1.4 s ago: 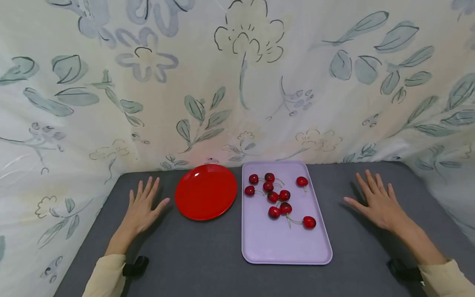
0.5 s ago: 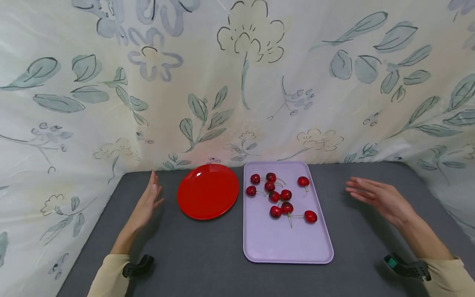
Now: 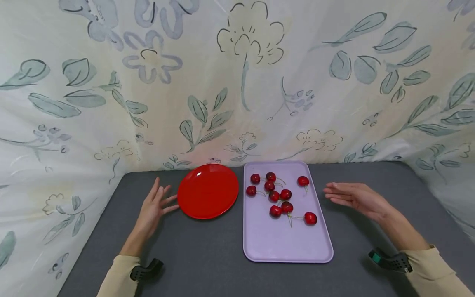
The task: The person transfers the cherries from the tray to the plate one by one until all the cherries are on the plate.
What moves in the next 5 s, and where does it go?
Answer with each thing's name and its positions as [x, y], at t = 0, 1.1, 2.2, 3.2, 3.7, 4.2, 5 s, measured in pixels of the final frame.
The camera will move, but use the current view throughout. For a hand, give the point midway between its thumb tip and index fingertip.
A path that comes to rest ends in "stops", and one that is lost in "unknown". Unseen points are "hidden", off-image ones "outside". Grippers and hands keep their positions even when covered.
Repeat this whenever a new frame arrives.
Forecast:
red cherry: [303, 181] [303, 181] [295, 172] [221, 167] [208, 173] [207, 174] [212, 172]
left hand: [161, 183] [181, 195] stops
right hand: [332, 186] [308, 190] [301, 181] [226, 175] [211, 179] [211, 180] [231, 168]

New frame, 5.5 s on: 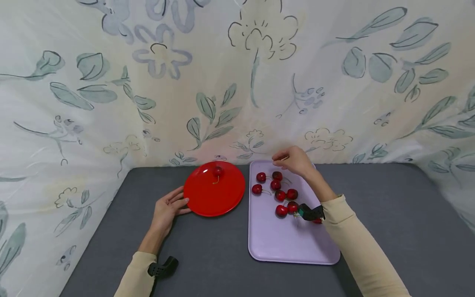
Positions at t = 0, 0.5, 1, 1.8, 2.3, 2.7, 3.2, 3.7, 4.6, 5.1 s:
red cherry: [277, 176] [277, 176] [276, 175] [278, 158] [264, 157] [244, 160] [227, 169] [225, 169] stops
right hand: [275, 161] [288, 171] [284, 179] [285, 165] [269, 165] [248, 168] [230, 175] [226, 175] [226, 175] [248, 162]

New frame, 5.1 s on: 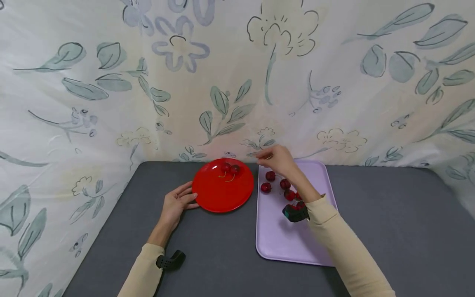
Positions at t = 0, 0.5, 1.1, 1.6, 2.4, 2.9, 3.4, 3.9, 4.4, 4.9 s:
red cherry: [270, 176] [270, 176] [271, 176] [268, 164] [246, 170] [239, 173] stops
right hand: [259, 161] [281, 171] [281, 174] [278, 167] [254, 175] [244, 177] [239, 179] [238, 181] [251, 171] [280, 167]

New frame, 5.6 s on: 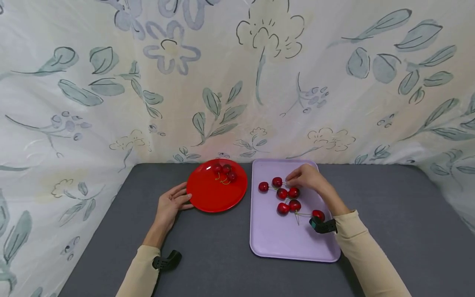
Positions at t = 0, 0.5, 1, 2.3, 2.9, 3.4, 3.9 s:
red cherry: [277, 182] [277, 182] [277, 173] [235, 166] [235, 169] stops
right hand: [288, 183] [288, 183] [289, 175] [242, 171] [241, 174] [243, 172] [258, 167]

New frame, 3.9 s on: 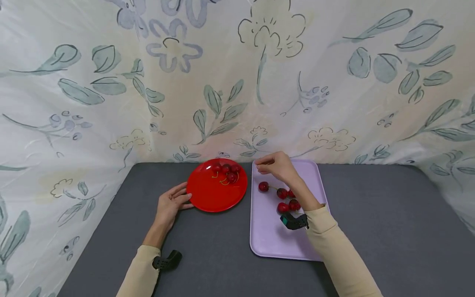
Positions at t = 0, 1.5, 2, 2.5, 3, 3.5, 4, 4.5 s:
red cherry: [263, 186] [264, 174] [252, 169] [233, 172] [221, 171] [219, 172] [215, 178] [215, 178]
right hand: [258, 166] [274, 177] [262, 174] [241, 176] [226, 177] [221, 178] stops

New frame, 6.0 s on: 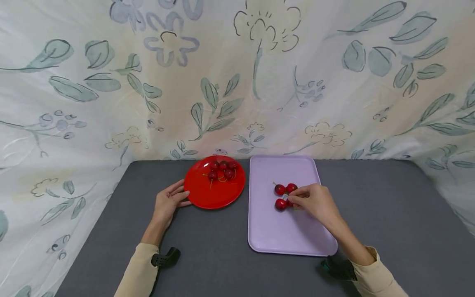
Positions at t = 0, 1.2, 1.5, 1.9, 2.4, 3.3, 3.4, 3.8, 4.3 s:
red cherry: [290, 202] [283, 184] [261, 175] [233, 172] [222, 169] [219, 169] stops
right hand: [291, 199] [290, 201] [265, 192] [235, 186] [221, 179] stops

